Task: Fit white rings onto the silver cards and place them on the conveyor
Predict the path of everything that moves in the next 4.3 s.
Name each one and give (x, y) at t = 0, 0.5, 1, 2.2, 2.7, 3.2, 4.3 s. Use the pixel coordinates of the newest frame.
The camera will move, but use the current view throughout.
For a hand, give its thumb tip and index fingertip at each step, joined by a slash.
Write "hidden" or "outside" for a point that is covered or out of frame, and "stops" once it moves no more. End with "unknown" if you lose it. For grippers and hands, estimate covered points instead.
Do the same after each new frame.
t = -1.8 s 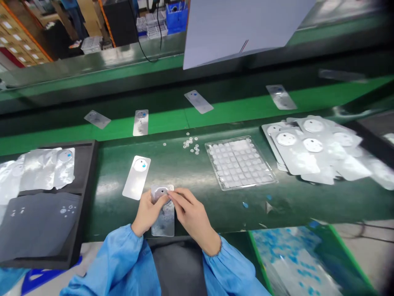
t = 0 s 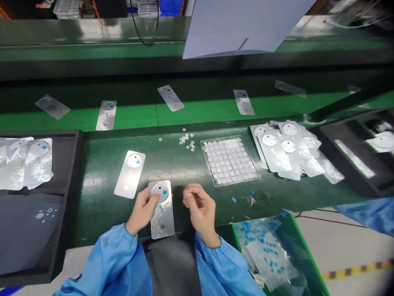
silver card: (161, 209) (163, 212) (162, 210) (292, 159) stops
silver card: (106, 115) (106, 115) (106, 115) (106, 115) (130, 146) (153, 175) (170, 211)
left hand: (162, 192)/(165, 193) (166, 194)/(169, 188) (164, 193)/(167, 193) (208, 115)/(197, 95) unknown
right hand: (187, 192)/(185, 196) (172, 194)/(164, 192) (185, 191)/(183, 195) unknown

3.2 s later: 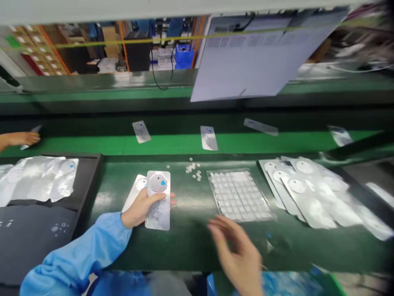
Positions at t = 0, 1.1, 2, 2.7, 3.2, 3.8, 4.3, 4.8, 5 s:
silver card: (158, 200) (172, 240) (175, 236) (330, 191) stops
silver card: (141, 132) (141, 132) (141, 132) (141, 132) (107, 128) (186, 198) (177, 229) (181, 239) (182, 238)
left hand: (168, 192)/(169, 190) (178, 223)/(179, 232) (185, 218)/(184, 219) (312, 171)/(280, 149) (117, 130)/(108, 126) (182, 205)/(184, 198) (183, 211)/(180, 198) (183, 220)/(189, 212) (180, 215)/(186, 210)

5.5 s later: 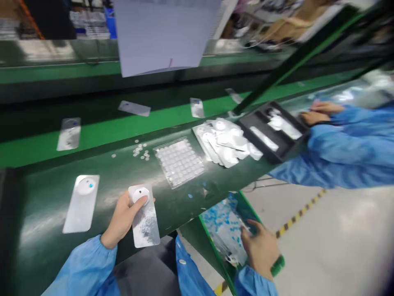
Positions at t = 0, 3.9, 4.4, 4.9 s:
silver card: (144, 215) (211, 154) stops
silver card: (69, 134) (69, 187) (71, 194) (78, 194)
left hand: (151, 194)/(148, 186) (84, 172)/(90, 167) (100, 175)/(104, 183) (98, 176)/(105, 184)
right hand: (239, 220)/(245, 225) (195, 191)/(202, 184) (102, 178)/(94, 178) (102, 178)/(96, 178)

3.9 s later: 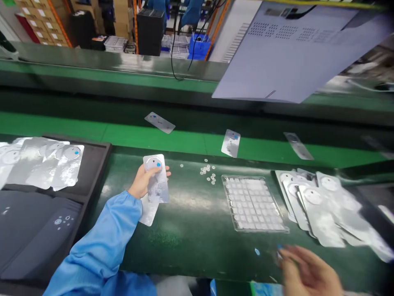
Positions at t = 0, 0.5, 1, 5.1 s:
silver card: (156, 178) (164, 188) (165, 190) (321, 215)
silver card: (159, 123) (159, 123) (159, 123) (185, 184)
left hand: (163, 169)/(163, 164) (177, 178)/(175, 185) (170, 177)/(172, 186) (180, 188)/(179, 176)
right hand: (277, 247)/(286, 243) (182, 182)/(174, 179) (178, 181)/(171, 178) (198, 211)/(191, 204)

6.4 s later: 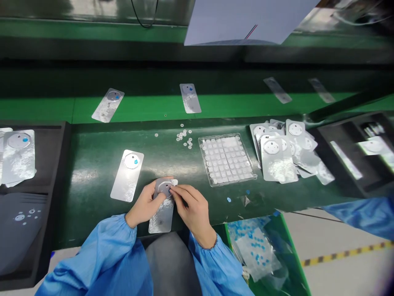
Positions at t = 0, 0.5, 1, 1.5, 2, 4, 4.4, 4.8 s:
silver card: (163, 206) (165, 202) (165, 205) (163, 201) (164, 207) (162, 180) stops
silver card: (108, 105) (108, 105) (108, 105) (108, 105) (108, 105) outside (4, 162) (22, 162)
small white ring: hidden hidden hidden hidden hidden hidden (173, 228) (177, 198)
left hand: (166, 194)/(173, 180) (167, 190)/(171, 177) (167, 191)/(171, 177) (166, 188)/(167, 172) (165, 188)/(162, 169) (12, 75)/(6, 72) (30, 159)/(7, 145) (176, 201)/(181, 194)
right hand: (173, 191)/(169, 189) (180, 189)/(176, 190) (174, 188)/(169, 188) (241, 204)/(236, 203) unknown

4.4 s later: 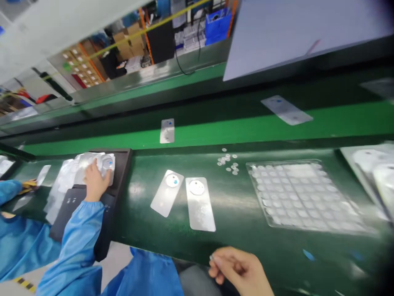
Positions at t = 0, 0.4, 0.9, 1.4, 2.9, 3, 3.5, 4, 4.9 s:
silver card: (200, 204) (200, 204) (200, 204) (204, 218) (210, 224) (210, 226) (211, 228) (211, 227) (199, 221)
small white ring: (211, 258) (215, 223) (212, 226) (225, 218) (219, 211) (218, 211) (217, 214) (217, 213) hidden
left hand: (114, 170)/(105, 161) (214, 226)/(220, 220) (209, 226)/(219, 225) (207, 210)/(206, 192) (217, 217)/(213, 197) (217, 216)/(214, 196) (217, 215)/(216, 202) (219, 214)/(215, 212) (208, 201)/(202, 204)
right hand: (213, 252)/(211, 264) (221, 223)/(213, 228) (214, 223)/(210, 229) (228, 218)/(223, 224) (219, 210)/(219, 210) (218, 211)/(219, 208) (213, 213)/(216, 212) (216, 213)/(217, 215) (226, 217)/(223, 215)

